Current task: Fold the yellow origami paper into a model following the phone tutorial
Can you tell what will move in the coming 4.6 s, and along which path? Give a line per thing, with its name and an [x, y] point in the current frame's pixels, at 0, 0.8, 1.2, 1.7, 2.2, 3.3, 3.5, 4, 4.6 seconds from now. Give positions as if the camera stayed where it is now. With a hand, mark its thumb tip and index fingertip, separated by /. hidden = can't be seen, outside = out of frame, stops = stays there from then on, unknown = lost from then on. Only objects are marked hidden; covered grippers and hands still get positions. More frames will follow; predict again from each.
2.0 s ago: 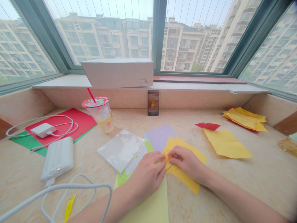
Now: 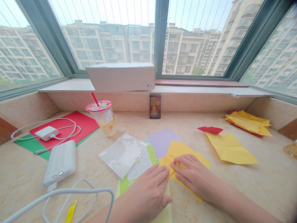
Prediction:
folded yellow origami paper: [170, 167] [169, 167] [169, 166] [168, 166] [168, 166] [171, 169] [171, 171] [173, 172] [174, 173]
left hand: [174, 201]/[173, 179] [171, 202]/[175, 179] [173, 201]/[176, 180] [174, 203]/[175, 180] [174, 204]/[174, 179] [171, 194]/[175, 171] [168, 183]/[174, 169] [169, 182]/[172, 166] [168, 185]/[174, 171]
right hand: [177, 174]/[171, 170] [177, 173]/[171, 171] [177, 173]/[171, 171] [176, 164]/[173, 158] [176, 163]/[173, 156] [175, 165]/[168, 164] [174, 168]/[168, 165] [182, 174]/[171, 168] [185, 175]/[173, 169]

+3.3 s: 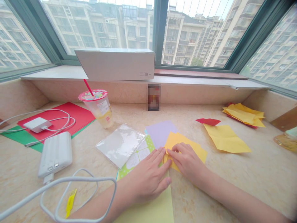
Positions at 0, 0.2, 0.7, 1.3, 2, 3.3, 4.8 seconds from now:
left hand: [169, 181]/[173, 161] [167, 172]/[173, 159] [168, 171]/[170, 156] [167, 173]/[172, 161] [166, 178]/[172, 163] [169, 175]/[171, 159] [168, 168]/[166, 165]
right hand: [173, 155]/[166, 154] [172, 157]/[166, 155] [180, 163]/[169, 158] [183, 164]/[171, 158] [171, 156]/[166, 155] [172, 149]/[168, 147] [178, 167]/[180, 171]

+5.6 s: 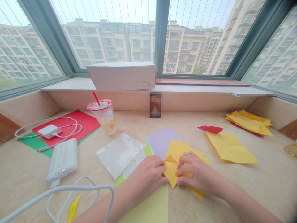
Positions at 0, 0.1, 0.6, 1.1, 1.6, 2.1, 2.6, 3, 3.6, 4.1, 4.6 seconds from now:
folded yellow origami paper: [171, 171] [171, 171] [171, 172] [171, 170] [174, 171] [173, 165] [171, 170] [172, 173] [173, 175] [173, 175] [174, 172]
left hand: [169, 180]/[166, 175] [169, 180]/[167, 174] [169, 182]/[166, 175] [167, 180]/[167, 174] [164, 176]/[168, 170] [166, 170]/[165, 151] [163, 175]/[170, 160] [160, 173]/[167, 171] [159, 173]/[165, 171] [159, 173]/[165, 172] [173, 187]/[166, 174]
right hand: [176, 182]/[178, 182] [176, 181]/[179, 183] [175, 179]/[174, 181] [178, 174]/[179, 180] [178, 163]/[179, 169] [180, 155]/[178, 156] [179, 161]/[174, 160] [161, 122]/[160, 126] [157, 121]/[157, 123] [158, 120]/[158, 123] [159, 119]/[158, 122]

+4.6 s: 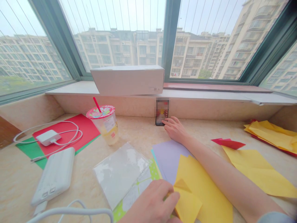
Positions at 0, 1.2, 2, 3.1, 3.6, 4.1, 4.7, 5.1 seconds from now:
left hand: outside/[176, 204] [178, 209]/[177, 205] [180, 215]/[177, 206] stops

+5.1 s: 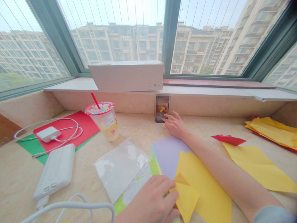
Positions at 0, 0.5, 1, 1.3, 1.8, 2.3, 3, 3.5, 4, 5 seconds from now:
folded yellow origami paper: [186, 196] [186, 197] [185, 197] [184, 194] [182, 194] [181, 192] [180, 192] [181, 191] [182, 192] [185, 191]
left hand: [179, 209]/[178, 201] [179, 209]/[178, 201] [179, 209]/[178, 204] [177, 203]/[179, 200] [176, 203]/[179, 198] [176, 202]/[170, 201] [178, 203]/[171, 201] [177, 200]/[170, 201] [175, 192]/[170, 199] [174, 186]/[179, 189]
right hand: [166, 125]/[166, 129] [166, 126]/[166, 129] [167, 123]/[166, 128] [179, 150]/[172, 151] [190, 211]/[183, 206] [191, 209]/[185, 205] [196, 202]/[182, 198] [195, 195]/[184, 195] [193, 195]/[186, 193] [189, 181]/[183, 178]

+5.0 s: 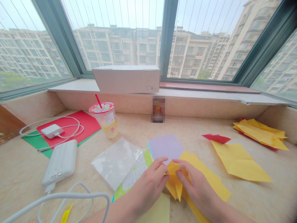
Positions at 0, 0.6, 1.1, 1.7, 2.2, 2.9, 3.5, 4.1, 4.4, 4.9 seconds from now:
folded yellow origami paper: [174, 180] [173, 182] [168, 174] [174, 182] [175, 184] [171, 174] [176, 175] [176, 184] [176, 189] [181, 194]
left hand: [165, 176]/[169, 178] [174, 174]/[173, 176] [170, 168]/[172, 165] [174, 173]/[177, 182] [173, 176]/[174, 178] [168, 169]/[167, 160] [169, 174]/[177, 175] [178, 182]/[175, 177] [182, 185]/[176, 179] [180, 188]/[178, 182]
right hand: [178, 172]/[173, 170] [176, 171]/[175, 167] [177, 172]/[172, 165] [178, 174]/[174, 168] [181, 177]/[172, 171] [183, 190]/[176, 185] [187, 175]/[185, 178] [181, 178]/[177, 173] [183, 183]/[174, 180] [186, 183]/[176, 180]

